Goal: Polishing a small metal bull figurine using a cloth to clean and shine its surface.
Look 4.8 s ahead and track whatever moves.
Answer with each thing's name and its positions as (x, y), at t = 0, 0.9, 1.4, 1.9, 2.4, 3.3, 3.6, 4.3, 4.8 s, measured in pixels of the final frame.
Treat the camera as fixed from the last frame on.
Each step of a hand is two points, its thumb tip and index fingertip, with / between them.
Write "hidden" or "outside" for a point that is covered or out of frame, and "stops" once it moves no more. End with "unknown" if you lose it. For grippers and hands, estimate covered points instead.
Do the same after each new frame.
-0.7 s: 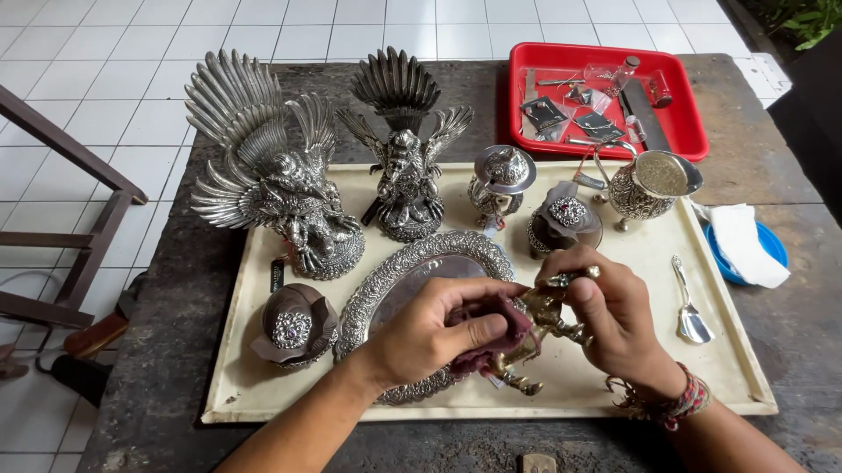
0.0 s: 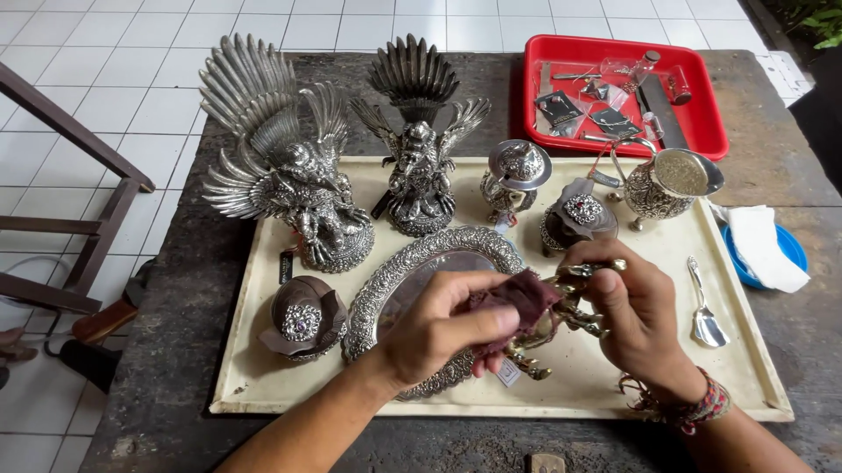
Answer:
brass and silver bull figurine: (546, 319) (550, 313) (555, 303) (557, 303) (541, 284) (545, 301) (539, 307) (536, 306) (547, 298)
maroon polishing cloth: (516, 307) (502, 302) (506, 299) (502, 294) (497, 279) (504, 298) (493, 304) (493, 297) (498, 295)
left hand: (511, 330)/(542, 308) (520, 316)/(529, 306) (522, 316)/(509, 297) (522, 308)/(518, 297) (493, 276)/(509, 267) (523, 316)/(507, 304) (510, 314)/(501, 309) (507, 302)/(499, 312) (505, 316)/(522, 267)
right hand: (604, 276)/(565, 271) (557, 312)/(542, 291) (552, 305)/(545, 277) (552, 321)/(570, 272) (544, 290)/(556, 278) (545, 329)/(548, 289) (534, 334)/(542, 298) (531, 332)/(539, 299) (599, 324)/(590, 306)

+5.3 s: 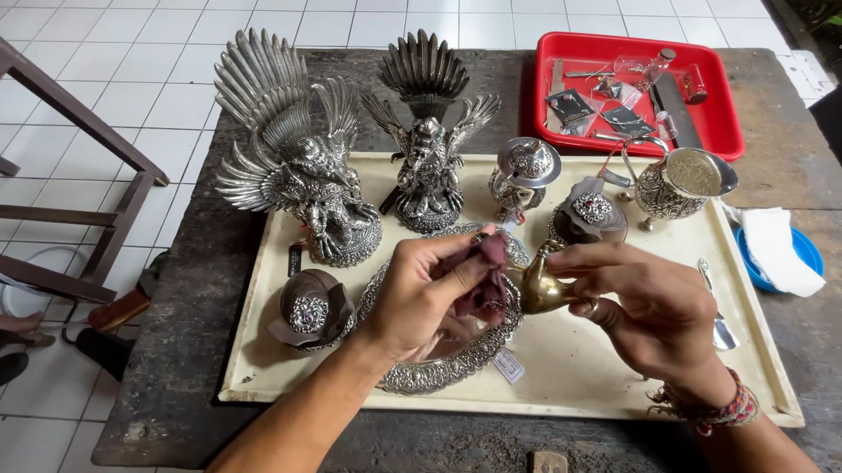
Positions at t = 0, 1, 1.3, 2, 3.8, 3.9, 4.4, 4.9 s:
brass and silver bull figurine: (539, 285) (675, 288) (671, 279) (691, 267) stops
maroon polishing cloth: (479, 273) (465, 252) (467, 251) (470, 251) (467, 238) (470, 249) (460, 239) (482, 248)
small silver spoon: (716, 313) (716, 313) (716, 313) (716, 313) (745, 296) (635, 312) (466, 257) (493, 259)
left hand: (486, 266)/(503, 253) (460, 242)/(484, 241) (460, 242)/(483, 242) (464, 241)/(486, 248) (470, 243)/(486, 242) (477, 252)/(490, 239) (469, 246)/(464, 236) (457, 243)/(473, 211)
right hand: (582, 307)/(584, 302) (704, 249)/(687, 256) (689, 253)/(676, 256) (747, 310)/(713, 305) (770, 331)/(746, 315) (682, 340)/(643, 330) (489, 297)/(484, 311) (506, 289)/(497, 300)

